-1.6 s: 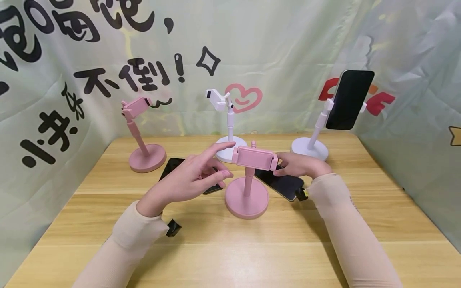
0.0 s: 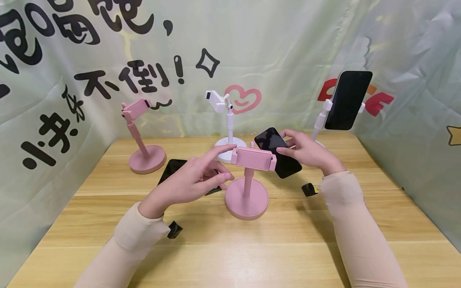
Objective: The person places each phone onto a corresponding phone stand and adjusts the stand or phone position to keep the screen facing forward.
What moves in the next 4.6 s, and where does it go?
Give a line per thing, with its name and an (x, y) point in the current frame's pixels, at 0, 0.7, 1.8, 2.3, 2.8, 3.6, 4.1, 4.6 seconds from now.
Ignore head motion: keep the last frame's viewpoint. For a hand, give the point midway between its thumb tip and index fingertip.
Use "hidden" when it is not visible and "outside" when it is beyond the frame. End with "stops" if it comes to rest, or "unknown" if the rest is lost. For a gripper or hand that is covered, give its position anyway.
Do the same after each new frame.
black-screen phone with pale edges: (278, 153) (278, 143) (285, 129) (290, 122) (297, 114) (313, 101) (300, 105) (285, 112)
right hand: (281, 148) (286, 137) (291, 122) (296, 115) (305, 104) (324, 92) (315, 97) (298, 104)

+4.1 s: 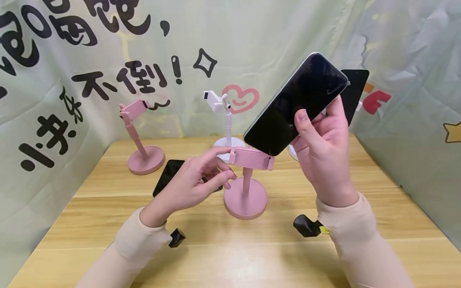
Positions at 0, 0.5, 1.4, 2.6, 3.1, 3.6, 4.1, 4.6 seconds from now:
black-screen phone with pale edges: (296, 104) (281, 112) (273, 122) (269, 131) (266, 134) (263, 136) (261, 138) (264, 145)
left hand: (238, 165) (239, 165) (244, 159) (239, 164) (240, 166) (241, 175) (238, 181) (241, 182)
right hand: (310, 96) (294, 103) (278, 115) (272, 130) (268, 135) (278, 121) (279, 114) (280, 123)

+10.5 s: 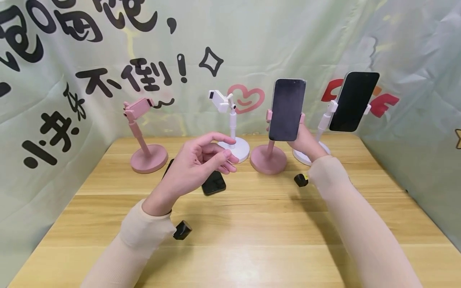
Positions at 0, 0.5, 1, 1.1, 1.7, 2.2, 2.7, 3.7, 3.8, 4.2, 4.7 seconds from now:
left hand: (236, 151) (236, 151) (238, 151) (238, 151) (238, 151) (240, 154) (242, 157) (239, 160) stops

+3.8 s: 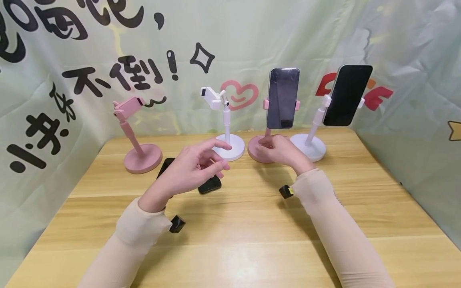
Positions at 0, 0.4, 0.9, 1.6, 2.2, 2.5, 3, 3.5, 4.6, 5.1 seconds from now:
left hand: (232, 159) (232, 159) (230, 158) (223, 156) (214, 149) (213, 149) (212, 149) (209, 147) (202, 152) (201, 152)
right hand: (262, 145) (261, 145) (260, 145) (258, 144) (256, 145) (256, 146) (255, 146) (251, 143) (228, 113) (225, 113)

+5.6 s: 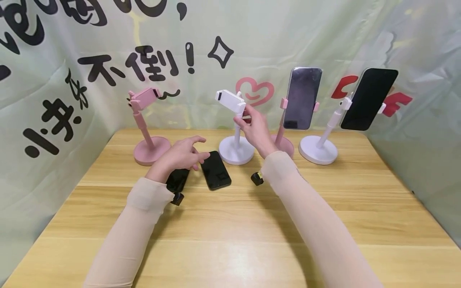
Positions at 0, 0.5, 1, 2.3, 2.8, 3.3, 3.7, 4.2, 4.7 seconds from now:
white phone stand: (238, 127) (239, 135) (241, 142) (251, 156) (255, 157) (258, 157) stops
right hand: (239, 113) (240, 119) (243, 128) (253, 145) (258, 146) (261, 146) (262, 146) (264, 147) (270, 155)

